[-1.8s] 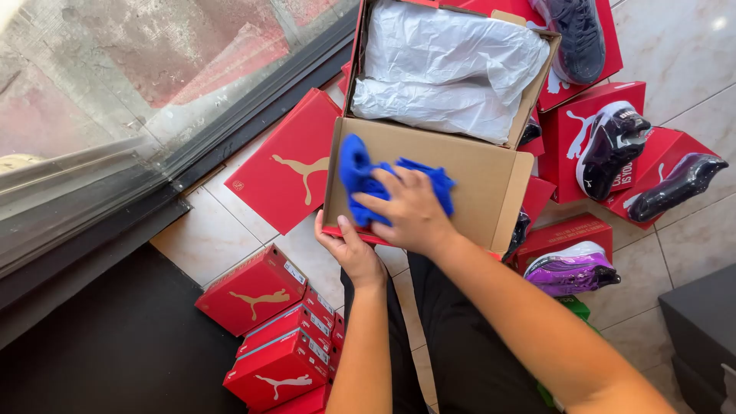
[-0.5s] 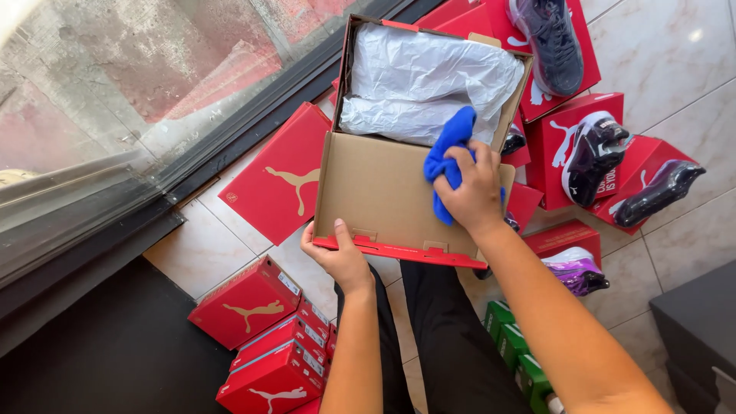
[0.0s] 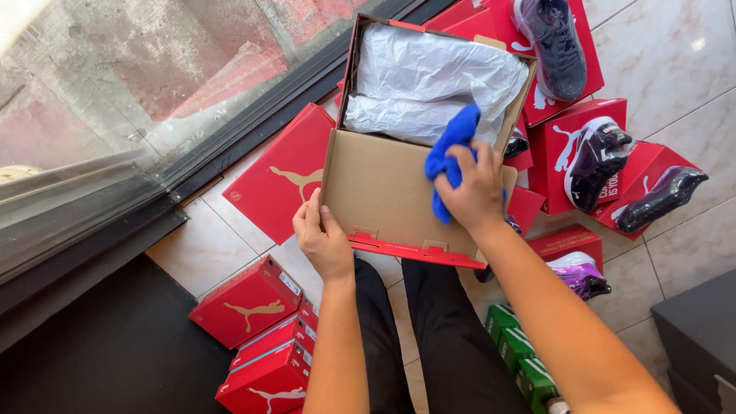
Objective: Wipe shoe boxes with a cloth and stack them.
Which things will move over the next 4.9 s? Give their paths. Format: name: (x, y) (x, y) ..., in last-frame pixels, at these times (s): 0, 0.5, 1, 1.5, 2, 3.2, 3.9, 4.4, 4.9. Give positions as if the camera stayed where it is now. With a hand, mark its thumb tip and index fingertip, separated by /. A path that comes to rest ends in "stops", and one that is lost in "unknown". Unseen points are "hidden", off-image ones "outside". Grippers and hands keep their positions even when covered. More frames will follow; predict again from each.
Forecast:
blue cloth: (452, 155) (450, 159) (644, 198) (542, 164) (541, 166) (360, 365) (346, 404) (352, 397) (350, 411)
red shoe box with white Puma logo: (425, 138) (438, 135) (465, 147) (462, 98) (451, 113) (281, 411) outside (281, 413) outside
left hand: (324, 208)/(318, 188) (332, 211)/(328, 188) (366, 218)/(353, 186) (365, 61)/(352, 42) (380, 96)/(353, 83) outside/(247, 412) outside (259, 410)/outside outside
right hand: (442, 176)/(447, 153) (447, 186)/(446, 161) (668, 196)/(654, 169) (544, 121)/(564, 93) (519, 125)/(517, 111) (330, 368)/(320, 345) (319, 409)/(308, 369) (325, 402)/(314, 361) outside/(314, 360)

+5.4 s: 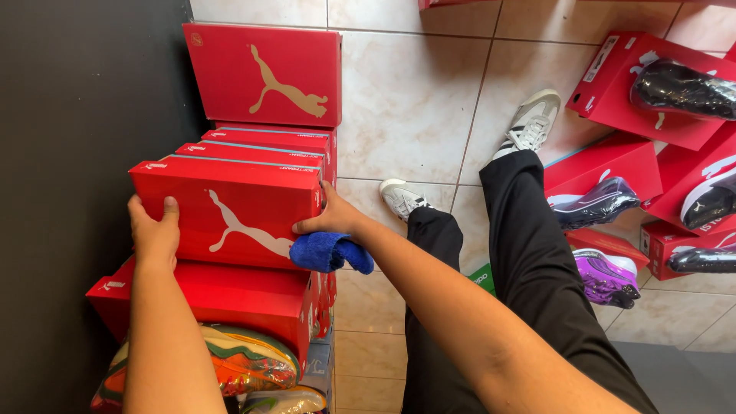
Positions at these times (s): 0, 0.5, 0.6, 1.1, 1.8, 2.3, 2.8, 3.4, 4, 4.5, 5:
blue cloth: (329, 252) (325, 256) (326, 257) (388, 229) (719, 158) outside outside outside outside outside outside
left hand: (170, 202)/(145, 194) (165, 201)/(142, 192) (166, 201)/(142, 192) (170, 205)/(134, 192) outside (618, 27)/outside (621, 20)/outside outside outside outside outside
right hand: (301, 232)/(309, 185) (297, 232)/(312, 179) (298, 234)/(312, 184) (367, 193)/(364, 200) (686, 150)/(684, 121) (655, 19)/outside outside outside (629, 26)/outside outside outside

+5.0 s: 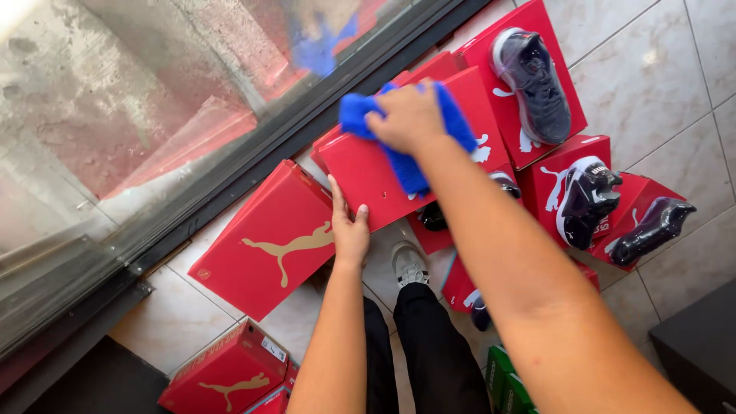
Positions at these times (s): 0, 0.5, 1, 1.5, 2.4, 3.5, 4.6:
blue cloth: (408, 132) (425, 128) (460, 105) (493, 176) (393, 214) (344, 210) (315, 205)
red shoe box with white Puma logo: (408, 152) (410, 147) (408, 152) (409, 151) (421, 139) (420, 136) (414, 149)
left hand: (364, 212)/(328, 178) (364, 209)/(330, 176) (361, 209)/(327, 178) (356, 209)/(326, 175) (366, 203)/(333, 167) (334, 212)/(333, 205) (301, 198)/(304, 189)
right hand: (372, 115)/(382, 110) (388, 100)/(402, 95) (459, 73)/(473, 59) (509, 149)/(493, 159) (435, 193)/(416, 185) (453, 151)/(508, 110) (498, 146)/(523, 110)

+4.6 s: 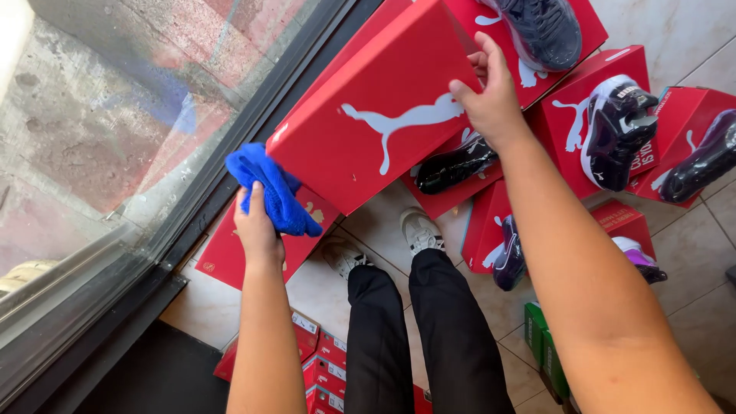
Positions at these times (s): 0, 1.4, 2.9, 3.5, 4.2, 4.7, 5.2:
blue cloth: (274, 190) (464, 128) (385, 208) (418, 225) (474, 165) (311, 235) (298, 190)
red shoe box with white Puma logo: (377, 109) (409, 161) (408, 165) (406, 166) (408, 168) (406, 165) (367, 129)
left hand: (254, 186)/(261, 177) (468, 154)/(478, 128) (400, 231)/(402, 214) (422, 257)/(428, 239) (493, 185)/(499, 166) (319, 261)/(307, 246) (293, 190)/(278, 187)
right hand: (455, 87)/(475, 38) (512, 204)/(488, 179) (526, 199)/(507, 180) (522, 197)/(505, 183) (536, 204)/(497, 179) (482, 188)/(534, 161) (411, 111)/(456, 60)

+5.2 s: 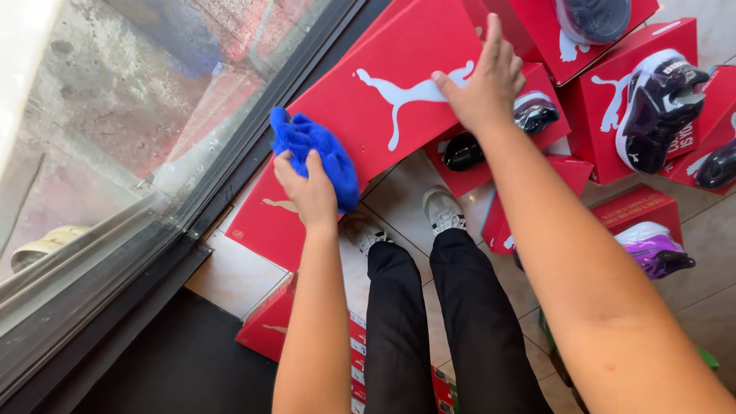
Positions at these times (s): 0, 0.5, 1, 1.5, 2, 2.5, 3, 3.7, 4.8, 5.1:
blue cloth: (316, 155) (326, 153) (314, 238) (299, 362) outside outside outside outside outside outside
red shoe box with white Puma logo: (391, 92) (403, 97) (399, 180) (384, 255) (312, 317) (322, 380) (326, 389) (325, 403) outside outside
left hand: (311, 155)/(295, 152) (318, 141)/(322, 133) (311, 230)/(306, 213) (292, 363)/(293, 336) outside outside outside outside outside outside
right hand: (438, 74)/(493, 15) (470, 85)/(494, 58) (479, 188)/(488, 143) (435, 300)/(448, 229) (327, 394)/(320, 351) outside/(335, 401) outside outside outside outside

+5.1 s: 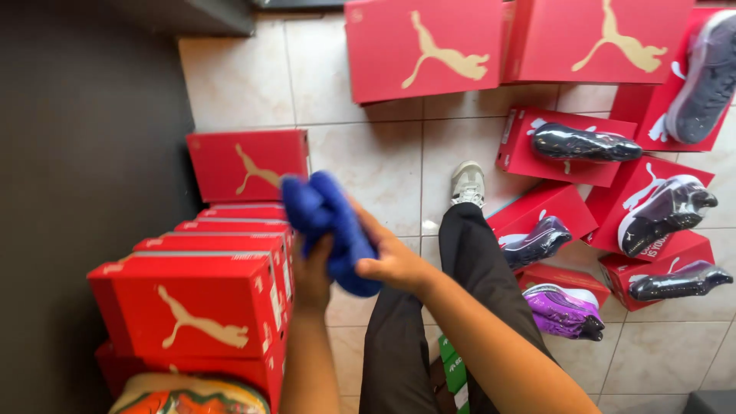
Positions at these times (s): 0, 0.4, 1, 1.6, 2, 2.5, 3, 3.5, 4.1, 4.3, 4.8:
blue cloth: (330, 230) (460, 126) (456, 7) outside outside outside outside outside (504, 61) (499, 78) (494, 88)
red shoe box with gold Puma logo: (425, 48) (425, 48) (425, 48) (419, 19) (420, 20) (427, 29) (431, 27) (434, 28) (416, 42) (419, 43) (418, 28)
left hand: (336, 242)/(326, 222) (447, 124)/(436, 108) (380, 84)/(371, 56) (369, 47)/(359, 19) (375, 45)/(355, 18) (375, 49)/(357, 22) (360, 45)/(346, 21) (359, 46)/(354, 23) (376, 42)/(339, 30) (381, 40)/(347, 30) (373, 38)/(341, 31)
right hand: (352, 270)/(332, 188) (460, 138)/(465, 114) (450, 21)/outside (415, 24)/outside (441, 13)/outside (438, 20)/outside (406, 41)/outside (464, 56)/outside (499, 70)/(495, 64) (494, 80)/(490, 78) (489, 95)/(491, 93)

